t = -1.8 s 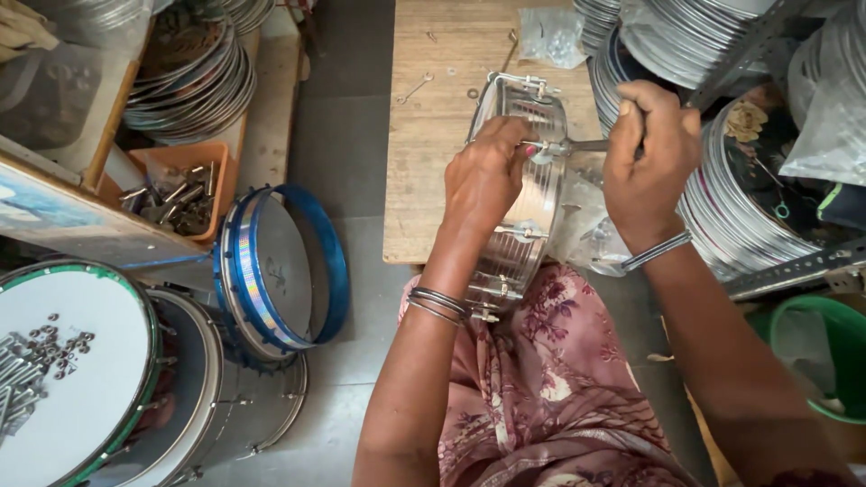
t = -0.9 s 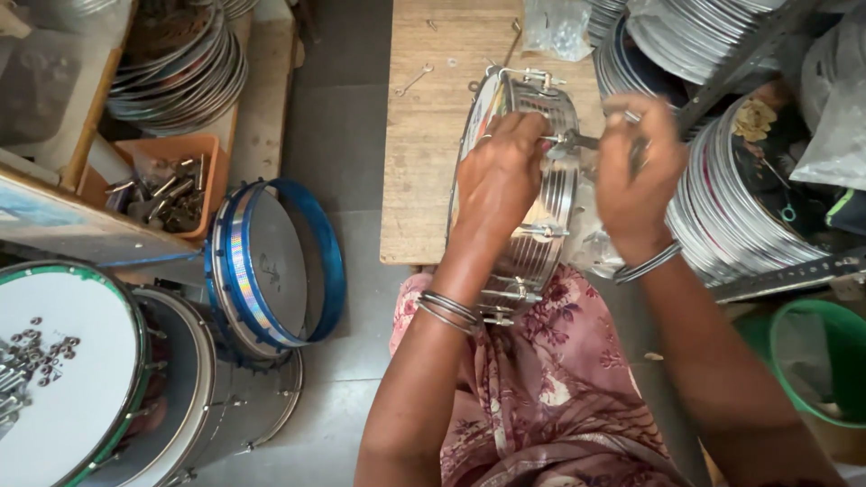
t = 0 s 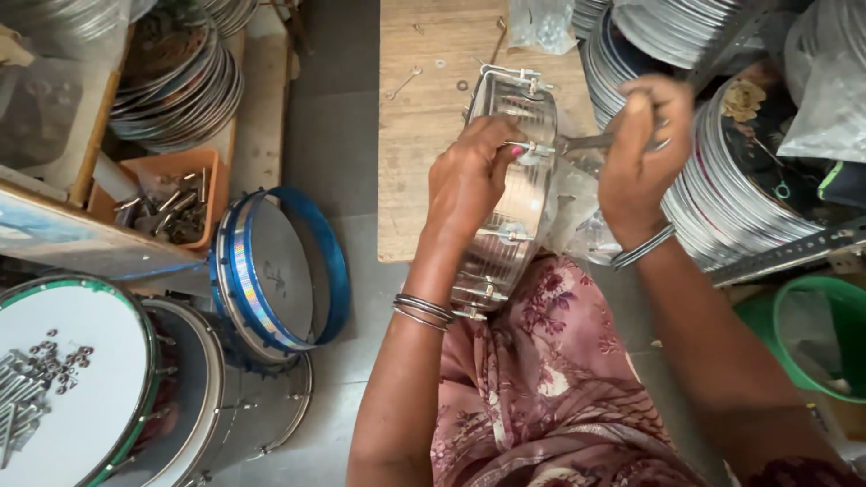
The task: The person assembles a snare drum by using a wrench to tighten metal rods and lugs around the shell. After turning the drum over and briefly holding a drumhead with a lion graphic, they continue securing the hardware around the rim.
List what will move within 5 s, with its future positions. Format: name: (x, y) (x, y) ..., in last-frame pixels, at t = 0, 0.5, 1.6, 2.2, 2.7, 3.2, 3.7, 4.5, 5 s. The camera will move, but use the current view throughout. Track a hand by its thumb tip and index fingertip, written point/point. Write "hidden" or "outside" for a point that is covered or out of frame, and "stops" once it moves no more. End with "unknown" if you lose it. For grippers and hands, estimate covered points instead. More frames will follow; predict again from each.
chrome snare drum: (506, 192) (497, 192) (505, 198) (501, 193) (498, 188) (512, 191) (525, 212) (511, 227) (487, 208)
large steel wrench: (609, 141) (557, 201) (615, 76) (576, 163) (580, 152) (597, 102) (598, 153) (592, 214) (564, 182)
left hand: (517, 145)/(519, 134) (516, 141)/(518, 133) (524, 150)/(525, 144) (515, 139)/(519, 131) (520, 140)/(524, 130) (542, 146)/(543, 138) (528, 126)/(519, 90) (505, 142)/(485, 127) (473, 120)/(457, 111)
right hand: (641, 95)/(626, 97) (553, 188)/(550, 191) (616, 18)/(610, 73) (575, 151)/(562, 153) (577, 126)/(556, 146) (594, 55)/(575, 110) (595, 113)/(583, 159) (618, 177)/(577, 205) (572, 146)/(536, 173)

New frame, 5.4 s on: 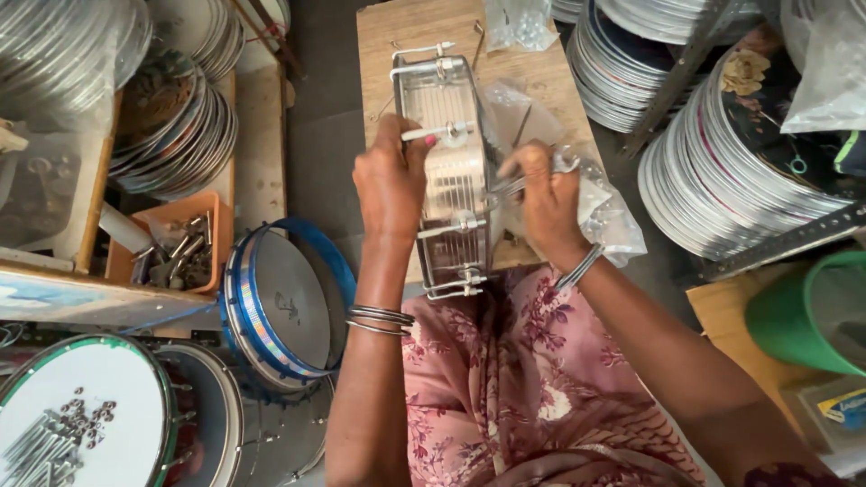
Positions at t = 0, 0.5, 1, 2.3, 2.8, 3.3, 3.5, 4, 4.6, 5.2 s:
chrome snare drum: (444, 173) (447, 178) (444, 179) (456, 182) (453, 186) (457, 180) (463, 184) (458, 184) stops
large steel wrench: (530, 177) (543, 153) (507, 166) (539, 172) (542, 175) (553, 137) (558, 113) (553, 158) (531, 198) (542, 115)
left hand: (426, 135)/(412, 130) (424, 152)/(416, 132) (430, 154)/(429, 137) (457, 154)/(462, 145) (454, 155)/(455, 145) (467, 159)/(468, 147) (477, 162)/(479, 154) (461, 159)/(464, 150) stops
right hand: (529, 151)/(506, 174) (539, 126)/(523, 145) (491, 151)/(490, 152) (524, 157)/(517, 147) (534, 159)/(524, 153) (555, 105)/(543, 141) (541, 89)/(551, 139) (543, 138)/(535, 143) (522, 190)/(517, 170) (524, 93)/(525, 132)

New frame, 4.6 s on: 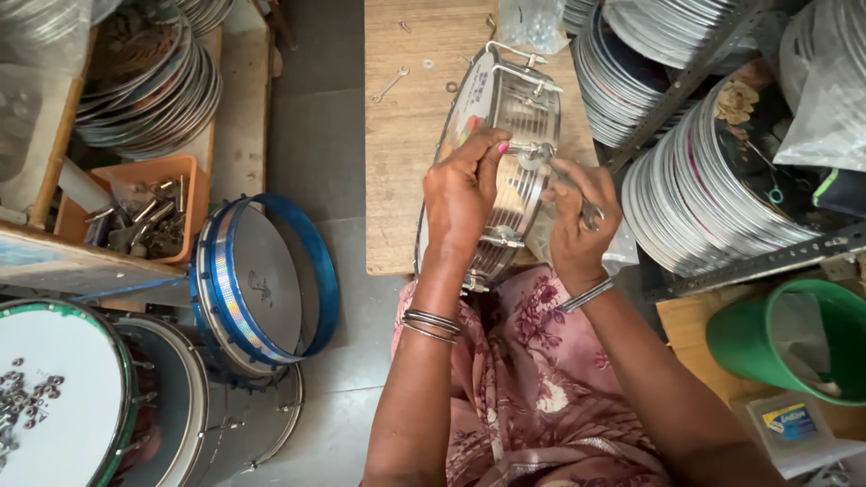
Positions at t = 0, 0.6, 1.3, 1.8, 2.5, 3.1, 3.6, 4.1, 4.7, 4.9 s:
chrome snare drum: (491, 168) (491, 165) (495, 163) (492, 167) (489, 167) (484, 170) (479, 169) stops
large steel wrench: (568, 189) (578, 109) (586, 145) (557, 186) (558, 94) (584, 123) (552, 165) (566, 128) (563, 95) (570, 102)
left hand: (500, 139)/(504, 129) (501, 141)/(505, 131) (493, 138)/(492, 127) (498, 139)/(501, 125) (482, 135)/(480, 121) (479, 134)/(477, 121) (477, 130)/(476, 117) (487, 132)/(487, 118) (487, 140)/(455, 139) (484, 146)/(458, 148)
right hand: (563, 181)/(556, 160) (565, 84)/(557, 125) (581, 128)/(565, 126) (547, 174)/(543, 145) (544, 73)/(533, 112) (568, 103)/(545, 116) (544, 145)/(531, 139) (556, 102)/(536, 121) (550, 80)/(534, 119) (553, 81)/(534, 120)

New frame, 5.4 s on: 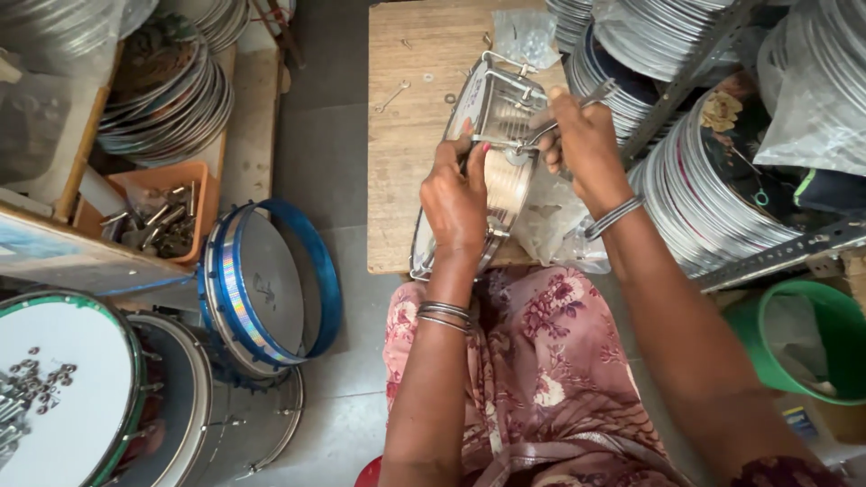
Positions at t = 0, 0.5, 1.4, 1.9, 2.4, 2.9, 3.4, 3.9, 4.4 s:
chrome snare drum: (484, 168) (487, 164) (482, 160) (476, 163) (485, 161) (504, 162) (455, 173) (442, 184) (435, 182)
large steel wrench: (567, 116) (561, 149) (542, 157) (538, 157) (537, 168) (559, 197) (605, 136) (524, 112) (491, 135)
left hand: (482, 144)/(467, 145) (477, 142)/(462, 143) (465, 138)/(455, 136) (462, 129)/(454, 133) (479, 94)/(462, 69) (517, 100)/(519, 86) (444, 110)/(442, 92) (420, 138)/(418, 118) (416, 139)/(415, 121)
right hand: (561, 89)/(538, 126) (547, 141)/(534, 137) (526, 156)/(528, 148) (517, 158)/(520, 153) (520, 165)/(518, 154) (534, 186)/(526, 171) (615, 92)/(583, 137) (510, 82)/(501, 111) (477, 117)/(472, 131)

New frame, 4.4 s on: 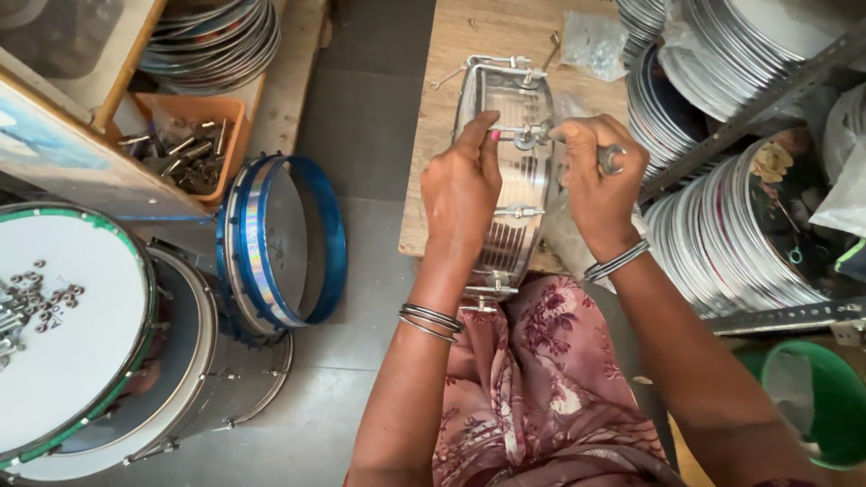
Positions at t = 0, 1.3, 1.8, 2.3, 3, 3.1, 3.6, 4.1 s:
chrome snare drum: (501, 183) (518, 186) (516, 182) (516, 177) (520, 185) (520, 184) (524, 189) (518, 180)
large steel wrench: (576, 146) (667, 94) (613, 157) (596, 171) (617, 91) (651, 83) (614, 169) (601, 174)
left hand: (492, 134)/(494, 115) (520, 147)/(487, 138) (516, 143)/(496, 132) (519, 145)/(499, 129) (522, 150)/(507, 136) (523, 150)/(507, 136) (525, 147)/(511, 132) (525, 148)/(521, 124)
right hand: (568, 125)/(554, 137) (692, 55)/(655, 88) (605, 137)/(590, 138) (585, 153)/(577, 142) (620, 51)/(613, 90) (654, 48)/(638, 85) (609, 150)/(595, 146) (596, 161)/(584, 153)

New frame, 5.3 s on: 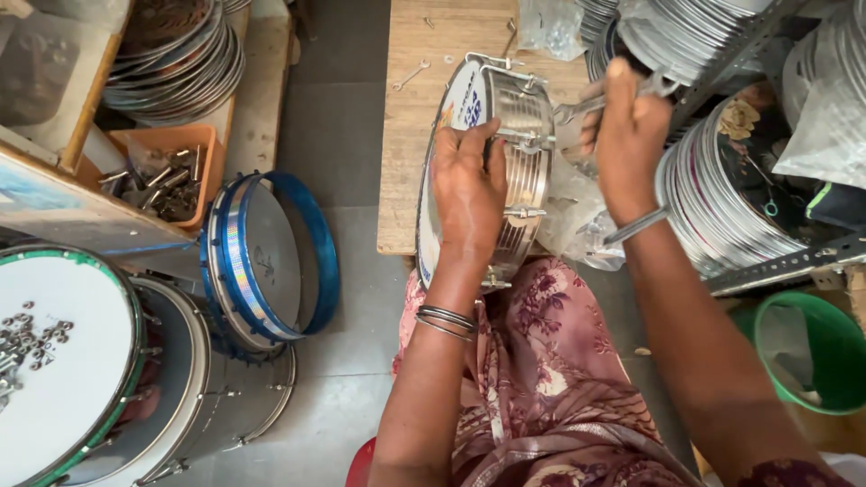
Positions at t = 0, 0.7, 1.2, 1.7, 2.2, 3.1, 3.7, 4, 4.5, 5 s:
chrome snare drum: (489, 176) (484, 169) (487, 169) (487, 174) (496, 176) (484, 168) (482, 167) (479, 173) (489, 177) (494, 198)
large steel wrench: (612, 99) (573, 166) (582, 108) (568, 105) (623, 97) (567, 168) (581, 86) (556, 79) (566, 95) (606, 88)
left hand: (498, 141)/(493, 121) (500, 139)/(495, 116) (505, 147)/(500, 118) (506, 150)/(501, 122) (506, 152)/(503, 126) (499, 136)/(493, 109) (502, 140)/(494, 112) (496, 134)/(487, 108) (508, 147)/(515, 107) (483, 178)/(497, 139)
right hand: (616, 71)/(586, 104) (565, 152)/(556, 135) (578, 78)/(559, 122) (552, 78)/(553, 122) (633, 59)/(605, 100) (559, 146)/(553, 125) (564, 72)/(554, 116) (544, 64)/(550, 103) (549, 75)/(543, 121) (593, 62)/(567, 93)

